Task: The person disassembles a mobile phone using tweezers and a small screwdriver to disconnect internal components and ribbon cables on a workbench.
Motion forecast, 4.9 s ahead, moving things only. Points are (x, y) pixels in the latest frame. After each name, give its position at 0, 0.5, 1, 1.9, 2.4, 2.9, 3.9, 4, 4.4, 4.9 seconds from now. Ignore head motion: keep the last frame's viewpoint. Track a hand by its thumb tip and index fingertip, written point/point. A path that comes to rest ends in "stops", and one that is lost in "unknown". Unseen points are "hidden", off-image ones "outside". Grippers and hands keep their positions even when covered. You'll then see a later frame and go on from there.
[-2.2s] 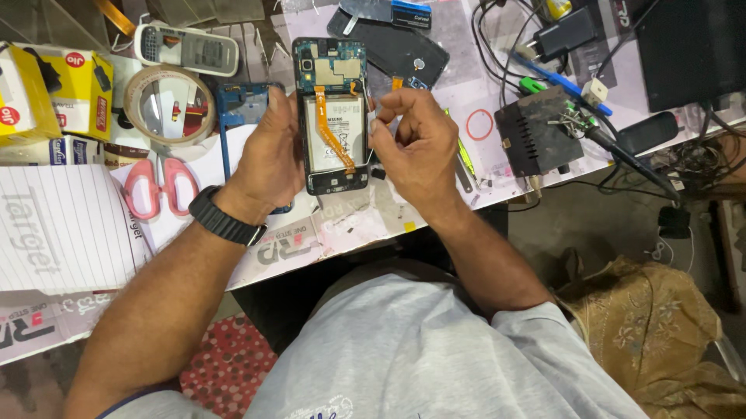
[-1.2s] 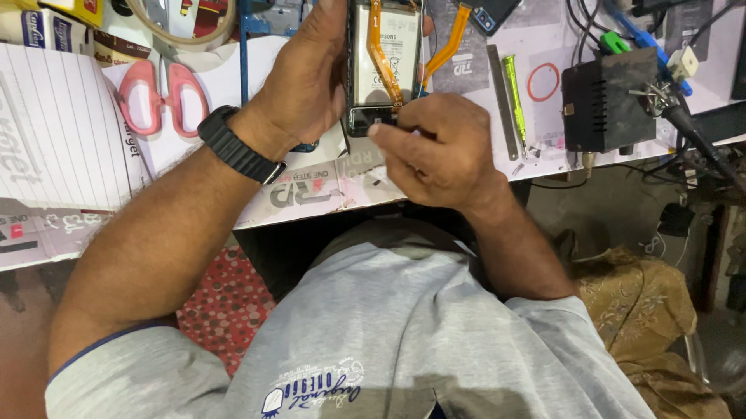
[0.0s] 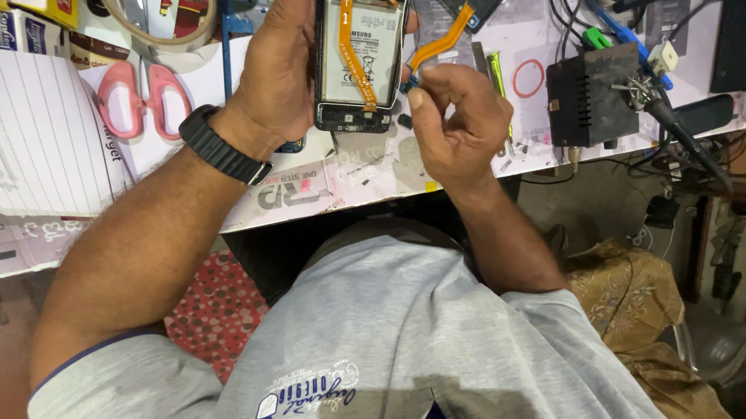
opened smartphone with exposed battery: (361, 42) (358, 39) (361, 29) (365, 31) (362, 33) stops
small blue circuit board with orange ribbon cable: (424, 54) (423, 52) (426, 48) (431, 49) (435, 53) (431, 48) (430, 84) (434, 106) (438, 113) (434, 113)
left hand: outside/(383, 6) outside/(383, 1) outside outside/(399, 9) outside/(392, 1) outside outside outside outside outside
right hand: (416, 89)/(431, 74) (394, 92)/(405, 72) (390, 95)/(401, 78) (410, 95)/(424, 85) (509, 66)/(528, 56) (412, 104)/(425, 73) (427, 91)/(440, 76) (435, 87)/(444, 76) (443, 83)/(458, 82) (438, 86)/(454, 86)

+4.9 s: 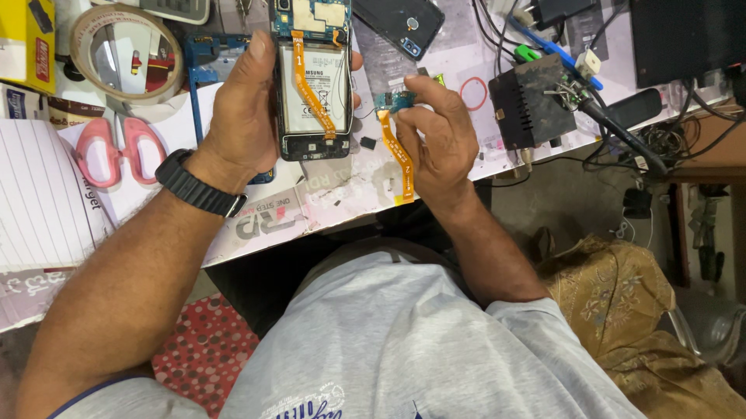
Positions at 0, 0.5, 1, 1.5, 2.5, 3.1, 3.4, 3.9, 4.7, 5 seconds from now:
small blue circuit board with orange ribbon cable: (389, 137) (408, 84) (375, 93) (342, 102) (347, 102) (362, 99) (362, 96) (344, 89) (369, 92) (375, 85)
left hand: (251, 39)/(337, 35) (254, 40)/(339, 37) (252, 39)/(329, 35) (267, 46)/(331, 41) (262, 51)/(327, 47) (252, 48)/(326, 39) (255, 49)/(327, 44) (250, 41)/(321, 32) (254, 43)/(323, 37) (243, 33)/(328, 35)
right hand: (394, 112)/(407, 111) (400, 109)/(411, 104) (370, 122)/(374, 111) (319, 156)/(339, 122) (354, 131)/(358, 99) (384, 115)/(380, 84) (384, 111)/(377, 95) (349, 155)/(352, 104) (385, 124)/(390, 114) (382, 126)/(390, 119)

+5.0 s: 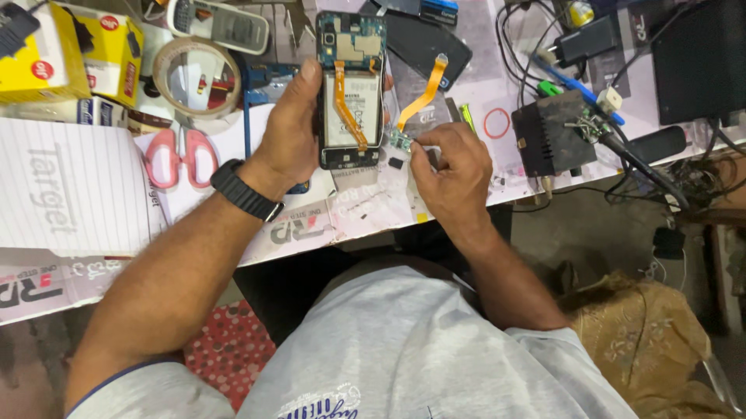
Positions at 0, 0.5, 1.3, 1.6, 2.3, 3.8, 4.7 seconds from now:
opened smartphone with exposed battery: (351, 91) (351, 94) (356, 97) (360, 93) (359, 98) (372, 85) (362, 83)
left hand: (307, 62)/(375, 66) (308, 61)/(375, 67) (316, 65)/(375, 69) (317, 69)/(375, 64) (322, 71)/(373, 71) (339, 55)/(382, 55) (327, 45)/(378, 52)
right hand: (415, 147)/(424, 141) (415, 150)/(425, 140) (499, 129)/(507, 125) (520, 138)/(526, 127) (468, 167)/(475, 147) (475, 153)/(492, 134) (585, 116)/(583, 101)

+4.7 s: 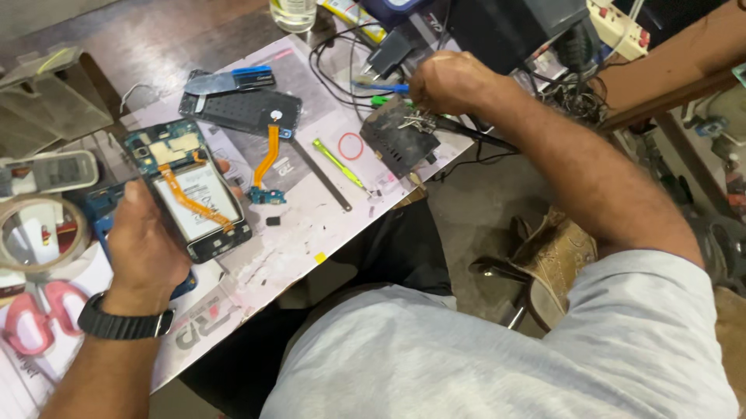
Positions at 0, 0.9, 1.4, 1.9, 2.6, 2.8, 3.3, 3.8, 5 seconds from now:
opened smartphone with exposed battery: (189, 190) (183, 199) (183, 199) (181, 197) (172, 211) (175, 211) (186, 206) (185, 206) (191, 201)
green utility knife: (402, 102) (418, 52) (374, 88) (284, 172) (305, 212) (307, 220) (290, 237) stops
left hand: (126, 183)/(195, 156) (122, 194)/(193, 161) (124, 194)/(194, 162) (126, 191)/(192, 163) (116, 206)/(185, 180) (148, 204)/(185, 177) (195, 214)/(190, 179) (195, 217)/(198, 183) (198, 212)/(188, 179)
right hand: (422, 107)/(414, 96) (423, 74)/(418, 67) (357, 118)/(348, 114) (294, 189)/(268, 188) (309, 234)/(306, 234) (298, 240)/(289, 224) (297, 250)/(272, 242) (294, 248)/(271, 243) (301, 244)/(272, 244)

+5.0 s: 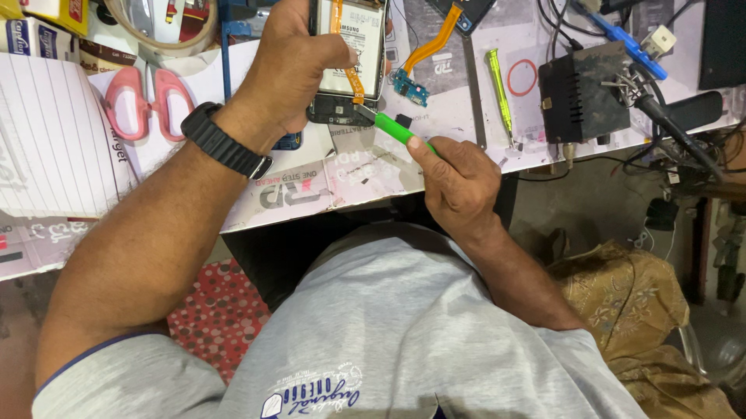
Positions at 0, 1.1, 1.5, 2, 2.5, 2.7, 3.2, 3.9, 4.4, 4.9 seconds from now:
opened smartphone with exposed battery: (350, 38) (354, 44) (355, 45) (353, 49) (352, 50) (353, 51) (352, 50) (354, 49) (349, 49) (366, 30)
green utility knife: (406, 136) (415, 127) (419, 125) (425, 133) (439, 130) (436, 130) (443, 124) (418, 151) (443, 134) (428, 59)
left hand: (351, 56)/(360, 10) (337, 6)/(376, 8) (327, 39)/(364, 13) (330, 48)/(383, 20) (329, 48)/(381, 22) (330, 49)/(381, 24) (330, 49)/(382, 24) (332, 47)/(378, 24) (326, 26)/(374, 14) (334, 12)/outside
right hand: (424, 155)/(411, 138) (419, 147)/(424, 126) (420, 146)/(428, 124) (425, 149)/(438, 126) (442, 157)/(452, 126) (441, 156)/(451, 127) (445, 153)/(456, 120) (426, 159)/(431, 143) (451, 153)/(453, 133) (400, 69)/(415, 33)

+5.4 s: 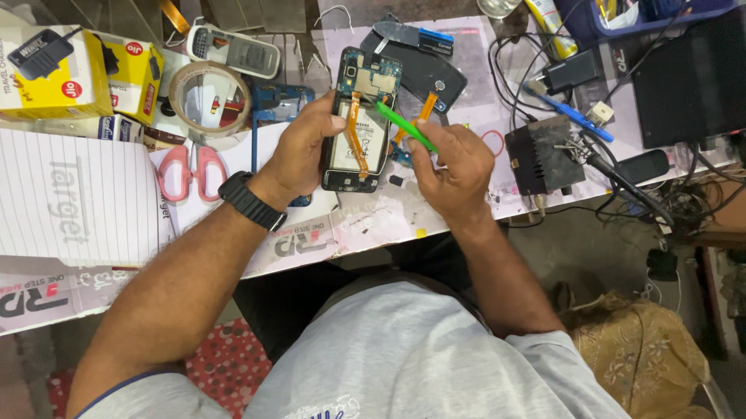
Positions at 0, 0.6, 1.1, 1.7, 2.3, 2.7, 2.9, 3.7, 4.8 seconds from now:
green utility knife: (409, 129) (442, 123) (436, 125) (431, 128) (433, 133) (431, 134) (430, 129) (404, 141) (413, 130)
left hand: (338, 118)/(376, 98) (334, 121)/(376, 95) (332, 121)/(375, 94) (334, 135)/(376, 102) (337, 126)/(376, 102) (341, 118)/(378, 103) stops
right hand: (417, 138)/(425, 121) (439, 139)/(444, 126) (435, 142)/(438, 129) (435, 143)/(436, 130) (432, 143)/(434, 129) (430, 143)/(433, 129) (431, 143)/(433, 128) (408, 150)/(409, 132) (421, 146)/(418, 130)

